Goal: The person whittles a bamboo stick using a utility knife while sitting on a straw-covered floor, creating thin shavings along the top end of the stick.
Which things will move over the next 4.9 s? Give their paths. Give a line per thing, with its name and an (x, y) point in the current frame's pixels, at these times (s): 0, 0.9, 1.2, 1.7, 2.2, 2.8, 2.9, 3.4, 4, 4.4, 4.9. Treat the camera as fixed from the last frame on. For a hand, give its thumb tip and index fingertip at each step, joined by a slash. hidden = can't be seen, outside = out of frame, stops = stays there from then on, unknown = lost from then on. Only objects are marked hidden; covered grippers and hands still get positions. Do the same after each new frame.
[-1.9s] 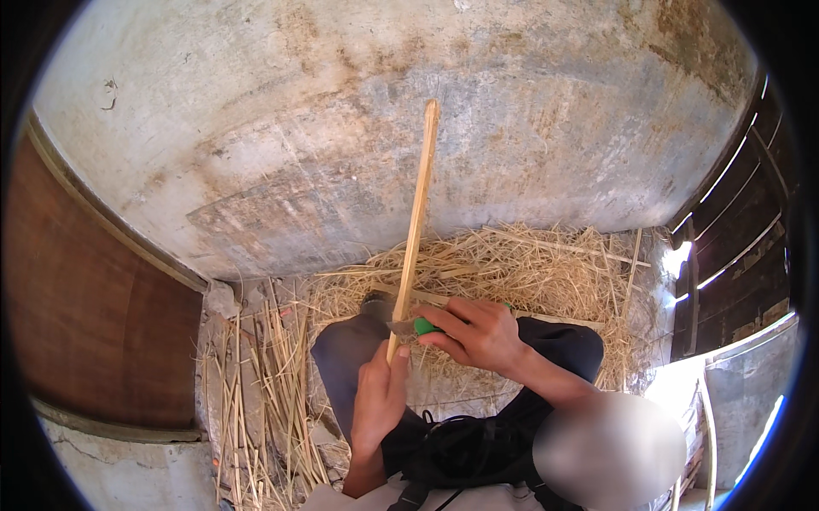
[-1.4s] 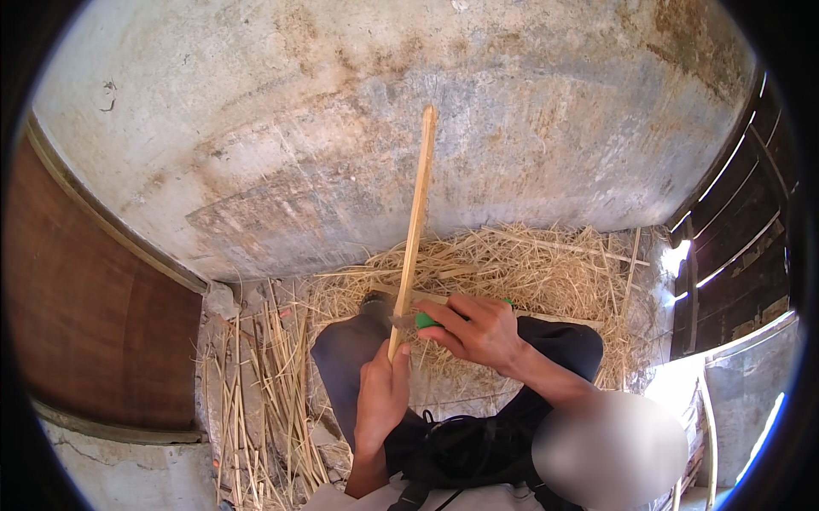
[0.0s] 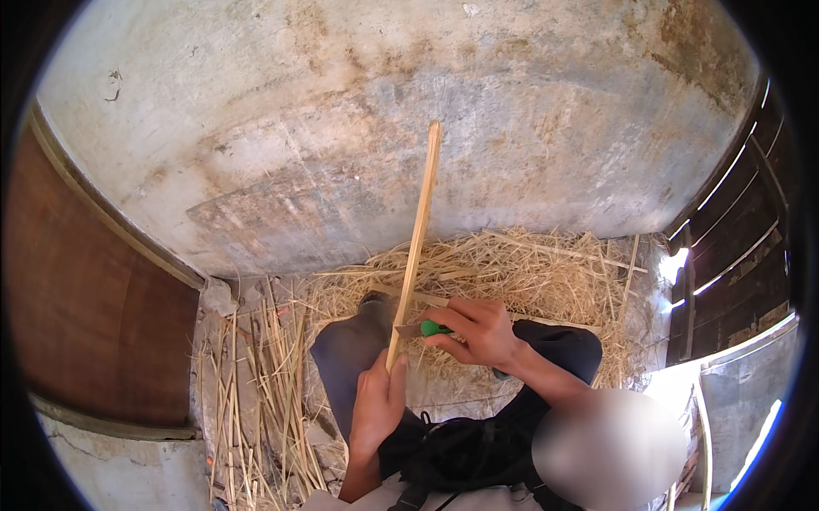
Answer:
flat bamboo stick: (411, 275) (432, 296) (423, 283) (416, 271) (426, 291) (435, 302) (435, 303) (433, 314) (432, 328) (435, 325) (427, 312)
green utility knife: (430, 328) (477, 256) (448, 306) (429, 321) (466, 260) (474, 262) (472, 263) (476, 248) (493, 227) (503, 236) (509, 244)
left hand: (402, 360)/(402, 361) (416, 377)/(412, 381) (413, 361)/(408, 367) (408, 351)/(405, 357) (412, 366)/(408, 371) (413, 380)/(406, 386) (413, 381)/(407, 386) (413, 387)/(409, 392) (410, 400)/(405, 409) (408, 396)/(407, 412) (387, 371)/(409, 395)
right hand: (425, 340)/(429, 316) (468, 267)/(474, 249) (441, 316)/(447, 297) (424, 336)/(430, 311) (451, 280)/(459, 262) (467, 272)/(475, 255) (465, 274)/(475, 257) (467, 260)/(474, 244) (487, 231)/(491, 221) (500, 225)/(483, 236) (510, 229)/(481, 238)

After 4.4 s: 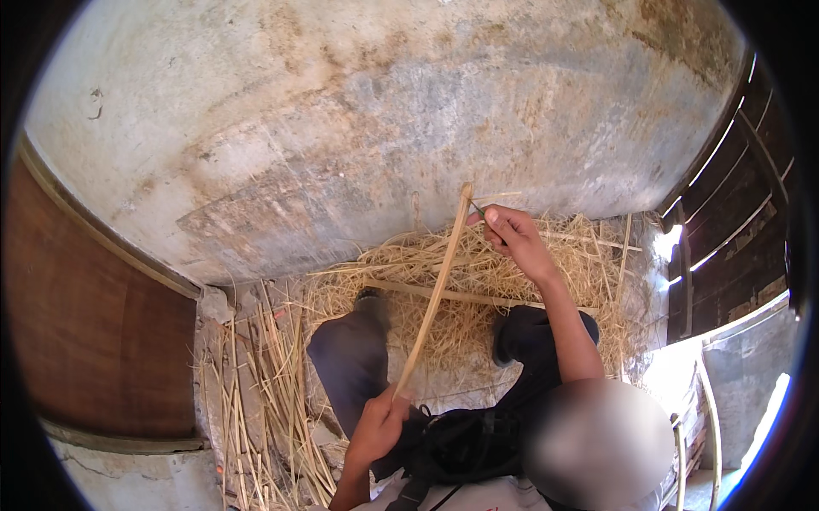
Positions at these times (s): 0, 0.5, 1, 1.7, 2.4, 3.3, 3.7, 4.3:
flat bamboo stick: (429, 317) (420, 304) (430, 303) (406, 277) (394, 274) (394, 282) (421, 320) (398, 287)
green utility knife: (490, 222) (497, 230) (473, 252) (431, 315) (416, 326) (426, 295) (500, 212) (425, 322)
left hand: (407, 390)/(407, 406) (383, 366)/(408, 389) (392, 360)/(416, 393) (407, 360)/(401, 360) (396, 351)/(385, 359) (392, 361)/(381, 371) (405, 388)/(393, 392) (399, 363)/(383, 369)
right hand: (486, 211)/(471, 224) (496, 215)/(468, 226) (446, 272)/(445, 265) (429, 329)/(429, 307) (415, 342)/(416, 316) (421, 310)/(424, 283) (489, 215)/(494, 208) (421, 337)/(424, 312)

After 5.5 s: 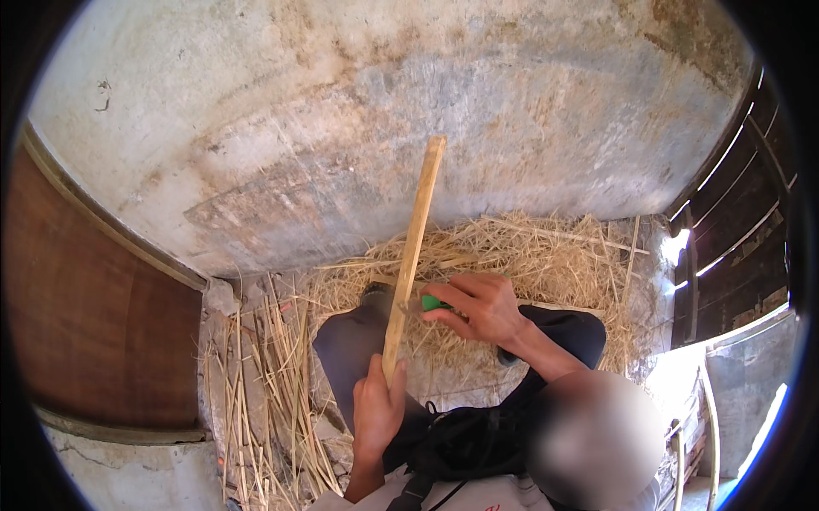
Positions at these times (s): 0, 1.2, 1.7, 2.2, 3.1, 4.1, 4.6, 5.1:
flat bamboo stick: (404, 285) (424, 312) (407, 279) (411, 275) (411, 278) (413, 283) (413, 291) (420, 310)
green utility knife: (431, 303) (495, 228) (438, 308) (423, 322) (424, 314) (430, 306) (431, 304) (452, 272)
left hand: (402, 364)/(391, 371) (407, 384)/(400, 390) (395, 358)/(406, 366) (401, 360)/(401, 365) (402, 358)/(401, 363) (403, 365)/(401, 369) (402, 373)/(401, 378) (405, 392)/(404, 391)
right hand: (426, 319)/(427, 290) (495, 217)/(473, 227) (435, 326)/(435, 298) (421, 337)/(424, 313) (423, 329)/(428, 304) (427, 319)/(431, 293) (429, 318)/(431, 290) (445, 286)/(451, 263)

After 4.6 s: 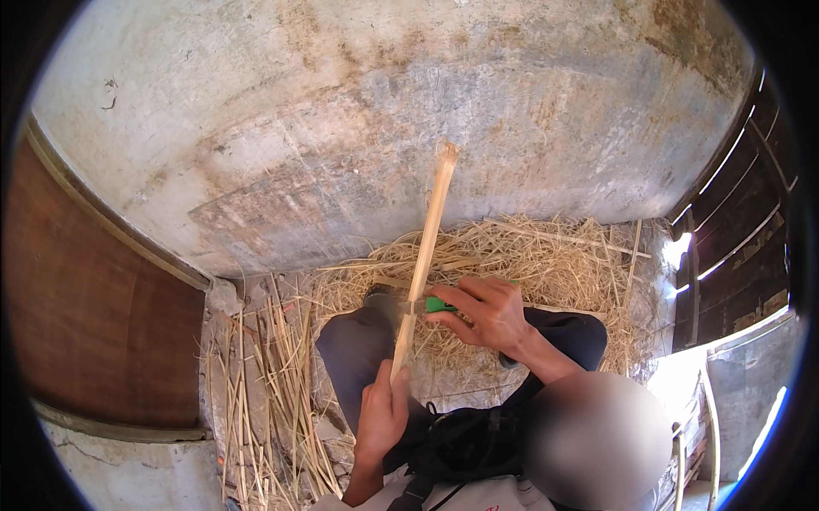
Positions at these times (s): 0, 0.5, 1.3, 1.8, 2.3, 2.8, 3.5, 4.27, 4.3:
flat bamboo stick: (416, 291) (423, 310) (432, 331) (431, 324) (439, 314) (443, 313) (409, 287) stops
green utility knife: (434, 304) (455, 272) (488, 234) (526, 224) (505, 248) (514, 243) (436, 317) (437, 311) (436, 311)
left hand: (405, 372)/(403, 377) (407, 391)/(406, 391) (412, 404)/(416, 414) (404, 394)/(414, 419) (411, 377)/(431, 387) (413, 371)/(435, 373) (396, 353)/(412, 361) stops
right hand: (432, 317)/(434, 290) (448, 286)/(454, 264) (479, 241)/(485, 226) (525, 208)/(503, 220) (478, 252)/(468, 240) (491, 237)/(479, 231) (435, 333)/(437, 309) (435, 326)/(440, 301) (435, 326)/(439, 301)

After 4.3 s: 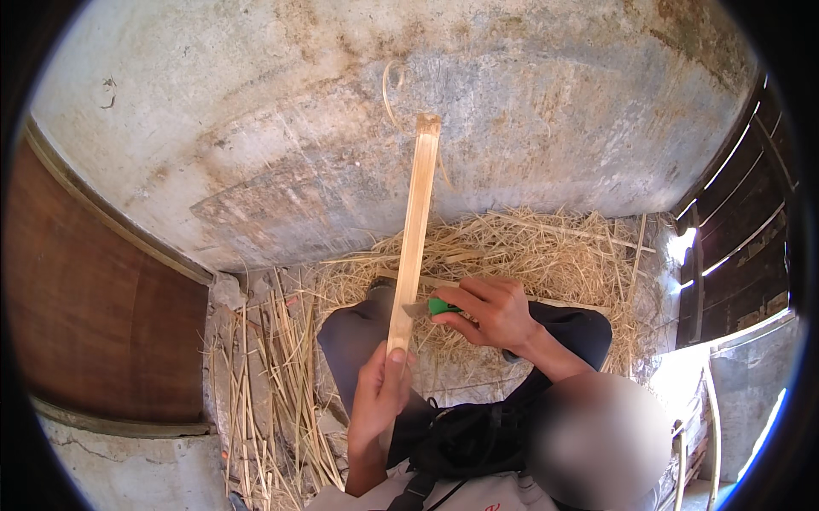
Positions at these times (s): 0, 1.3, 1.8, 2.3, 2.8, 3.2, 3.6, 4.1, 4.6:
flat bamboo stick: (408, 278) (419, 311) (428, 332) (424, 332) (426, 330) (404, 317) (406, 292) (410, 289) (405, 283)
green utility knife: (438, 305) (462, 267) (482, 233) (488, 237) (496, 237) (479, 267) (427, 334) stops
left hand: (397, 348)/(412, 360) (404, 384)/(417, 397) (409, 404)/(419, 418) (404, 394)/(414, 411) (422, 399)/(421, 405) (406, 375)/(405, 387) (408, 366)/(413, 350) (405, 356)/(410, 382) (407, 354)/(409, 347)
right hand: (436, 321)/(441, 295) (458, 278)/(463, 256) (476, 242)/(483, 224) (483, 235)/(476, 238) (499, 219)/(479, 244) (469, 277)/(469, 265) (425, 348)/(429, 323) (426, 352)/(424, 329) (426, 342)/(427, 320)

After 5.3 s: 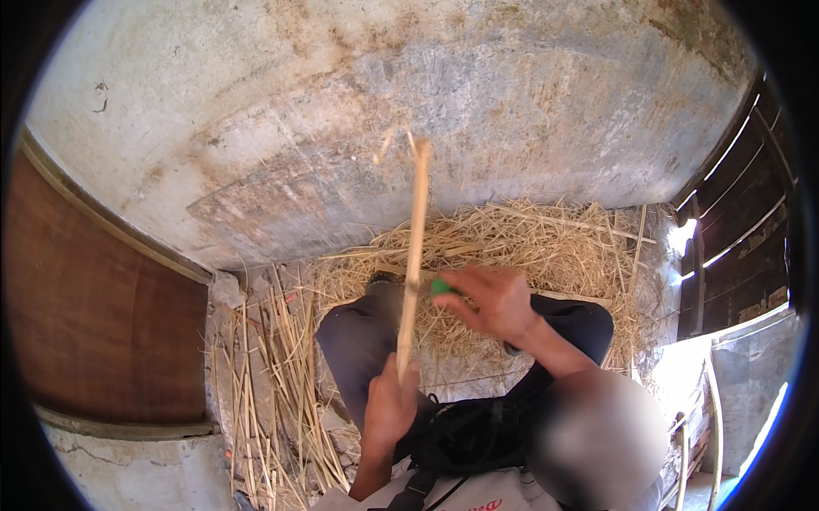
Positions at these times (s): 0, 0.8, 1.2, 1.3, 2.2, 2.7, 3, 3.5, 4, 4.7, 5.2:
flat bamboo stick: (411, 291) (398, 280) (397, 278) (397, 277) (404, 289) (420, 303) (421, 311) (425, 325) (429, 326) (420, 320) (442, 312)
green utility knife: (440, 287) (424, 326) (421, 325) (421, 325) (429, 303) (455, 255) (457, 249) (470, 220) (474, 220) (503, 224) (487, 228)
left hand: (415, 366)/(411, 367) (406, 348)/(400, 352) (406, 348)/(400, 353) (405, 349)/(399, 354) (410, 361)/(400, 366) (420, 375)/(410, 378) (418, 385)/(408, 385) (424, 396)/(414, 392) (423, 397)/(421, 403) (414, 371)/(413, 397) (431, 365)/(429, 387)
right hand: (438, 299)/(446, 275) (422, 339)/(428, 318) (420, 340)/(425, 318) (419, 340)/(424, 317) (424, 319)/(434, 296) (449, 268)/(457, 247) (454, 261)/(461, 240) (461, 230)/(469, 215) (465, 228)/(471, 214) (498, 220)/(481, 239) (463, 242)/(462, 225)

